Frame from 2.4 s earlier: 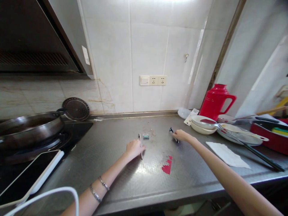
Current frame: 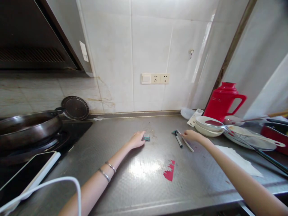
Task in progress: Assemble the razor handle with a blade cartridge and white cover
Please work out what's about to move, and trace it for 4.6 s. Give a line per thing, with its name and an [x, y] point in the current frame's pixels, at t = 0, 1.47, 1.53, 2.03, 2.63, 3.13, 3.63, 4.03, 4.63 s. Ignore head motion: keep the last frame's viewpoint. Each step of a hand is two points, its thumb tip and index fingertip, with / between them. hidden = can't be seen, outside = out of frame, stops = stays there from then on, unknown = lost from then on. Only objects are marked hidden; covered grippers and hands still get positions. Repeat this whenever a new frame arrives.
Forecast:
white toothbrush: [185, 140] [179, 140] stops
clear plastic case with blade cartridge: [147, 137] [158, 141] [159, 141] [182, 131] [190, 137] stops
left hand: [144, 141]/[146, 133] [156, 147]/[158, 134] [158, 148]/[158, 134] [147, 143]/[145, 132] [127, 137]/[128, 131] [124, 138]/[124, 136] stops
right hand: [181, 135]/[185, 139] [163, 148]/[157, 137] [162, 149]/[157, 139] [185, 135]/[181, 129] [190, 136]/[185, 129] [156, 136]/[154, 131] [155, 137]/[154, 135] [155, 137]/[153, 135] [161, 134]/[158, 129]

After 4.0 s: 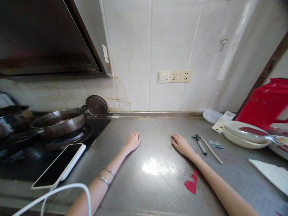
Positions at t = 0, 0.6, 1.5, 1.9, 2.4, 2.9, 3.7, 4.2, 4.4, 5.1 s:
black and silver razor handle: [201, 146] [201, 146] [202, 146] [199, 141] [166, 134] [164, 139] [152, 145] [152, 145] [151, 140] [151, 140]
white toothbrush: [210, 149] [210, 149] [210, 149] [210, 149] [210, 149] [210, 149] [210, 149] [215, 153] [216, 154] [188, 149]
teal and black blade cartridge: [194, 136] [194, 136] [195, 137] [192, 133] [159, 126] [156, 126] [150, 132] stops
left hand: [140, 138]/[139, 135] [139, 137]/[139, 134] [139, 137]/[139, 134] [139, 138]/[139, 134] [156, 133]/[156, 137] [163, 132]/[162, 137] [150, 137]/[149, 139] [152, 137]/[149, 140] [148, 135]/[147, 139] [158, 135]/[155, 140]
right hand: [172, 140]/[171, 137] [180, 138]/[176, 132] [200, 145]/[199, 145] [196, 141]/[198, 145] [166, 136]/[165, 134] [162, 139]/[162, 138] [203, 145]/[201, 145] [214, 154]/[218, 158] [215, 155]/[221, 161] [185, 149]/[187, 153]

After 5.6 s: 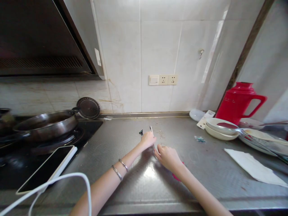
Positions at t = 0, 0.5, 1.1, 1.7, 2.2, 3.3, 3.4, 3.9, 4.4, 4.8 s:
clear plastic case with blade cartridge: [200, 139] [200, 139] [200, 139] [181, 135] [158, 136] stops
left hand: [153, 138]/[152, 139] [153, 140]/[151, 138] [135, 133]/[134, 137] [145, 140]/[144, 144] [152, 143]/[150, 143] [149, 134]/[147, 137] [147, 131]/[145, 135] [130, 131]/[126, 129] stops
right hand: [156, 149]/[159, 152] [162, 149]/[167, 154] [206, 144]/[198, 135] [185, 139]/[180, 130] [162, 140]/[157, 130] [160, 137]/[157, 128] [161, 135]/[159, 126] [172, 133]/[172, 130] stops

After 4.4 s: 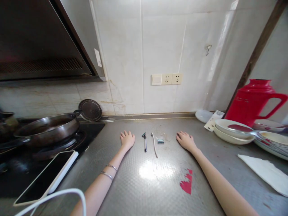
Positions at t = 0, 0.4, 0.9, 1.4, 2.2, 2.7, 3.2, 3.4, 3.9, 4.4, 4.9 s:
black and silver razor handle: [145, 143] [145, 143] [146, 138] [146, 138] [159, 134] [161, 139] [160, 146] [159, 146] [159, 146] [160, 144] [163, 141]
teal and black blade cartridge: [144, 135] [144, 135] [144, 135] [144, 134] [162, 126] [161, 128] [154, 136] [154, 136] [151, 139] [147, 141] [147, 144]
left hand: [133, 135]/[129, 132] [133, 135]/[129, 131] [150, 143]/[146, 143] [147, 142]/[145, 144] [158, 139]/[159, 137] [149, 128]/[149, 136] [150, 128]/[158, 133] [150, 129]/[159, 133] [150, 129]/[160, 133] [145, 128]/[152, 132] [148, 127]/[151, 128]
right hand: [178, 137]/[177, 134] [178, 137]/[177, 134] [178, 137]/[177, 134] [178, 137]/[177, 134] [161, 131]/[155, 133] [161, 131]/[156, 134] [155, 137]/[154, 146] [155, 137]/[155, 146] [155, 137]/[155, 146] [158, 135]/[155, 141] [161, 133]/[157, 135]

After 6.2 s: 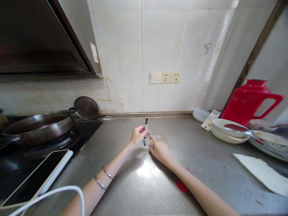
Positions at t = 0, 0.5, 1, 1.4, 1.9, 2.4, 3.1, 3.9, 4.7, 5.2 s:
black and silver razor handle: [146, 128] [146, 128] [146, 130] [146, 132] [145, 132] [145, 132] [146, 133] hidden [146, 134] [147, 133]
white toothbrush: [152, 143] [157, 131] [164, 120] [162, 121] [161, 122] [162, 123] [159, 124] [157, 126] [160, 127] [160, 126]
right hand: [152, 146]/[150, 140] [159, 137]/[156, 132] [172, 130]/[167, 122] [173, 131]/[165, 125] [173, 131]/[162, 126] [173, 131]/[163, 125] [172, 132]/[162, 126] stops

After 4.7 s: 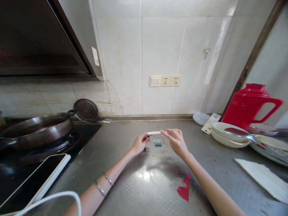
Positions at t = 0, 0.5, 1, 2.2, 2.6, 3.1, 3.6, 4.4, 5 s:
black and silver razor handle: [146, 137] [147, 137] [148, 138] [146, 136] [147, 139] [147, 146] [148, 150] stops
white toothbrush: [161, 133] [161, 132] [162, 132] [163, 131] [164, 130] [164, 130] [158, 135] [161, 139] [163, 140]
left hand: [151, 140]/[150, 139] [151, 140]/[151, 138] [151, 141]/[152, 138] [150, 139]/[149, 138] [152, 142]/[149, 138] [151, 148]/[150, 143] [152, 151]/[150, 147] [153, 152]/[151, 147] [153, 153]/[152, 148]
right hand: [171, 136]/[162, 131] [171, 136]/[161, 131] [171, 136]/[162, 131] [172, 136]/[163, 130] [173, 136]/[165, 129] [170, 136]/[163, 128] [164, 139]/[156, 134] [168, 144]/[159, 139] [171, 145]/[162, 140]

